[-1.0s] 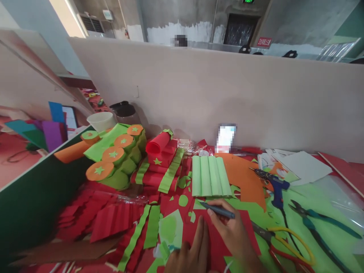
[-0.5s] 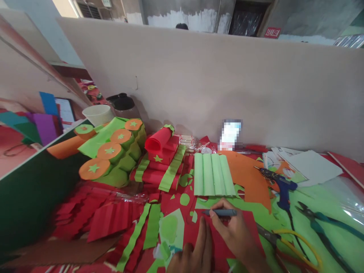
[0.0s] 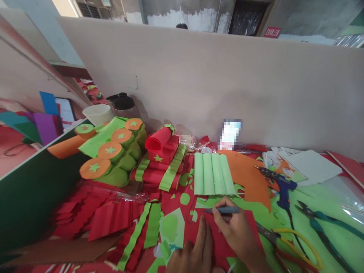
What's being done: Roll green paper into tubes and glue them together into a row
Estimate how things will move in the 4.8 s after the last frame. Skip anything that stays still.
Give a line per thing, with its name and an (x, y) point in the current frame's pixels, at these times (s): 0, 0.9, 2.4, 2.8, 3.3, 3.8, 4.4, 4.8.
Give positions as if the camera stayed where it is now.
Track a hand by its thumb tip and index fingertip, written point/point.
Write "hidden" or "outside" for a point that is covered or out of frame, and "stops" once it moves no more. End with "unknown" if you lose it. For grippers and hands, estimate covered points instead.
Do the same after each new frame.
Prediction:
gray pen: (223, 210) (226, 210) (227, 213) (225, 216) (225, 216) (224, 219) (232, 216) (218, 210)
right hand: (212, 210)/(217, 216) (215, 210)/(220, 216) (217, 216)/(221, 221) (216, 218)/(221, 223) (215, 219)/(219, 225) (213, 222)/(217, 227) (220, 214)/(224, 221) (209, 211)/(212, 216)

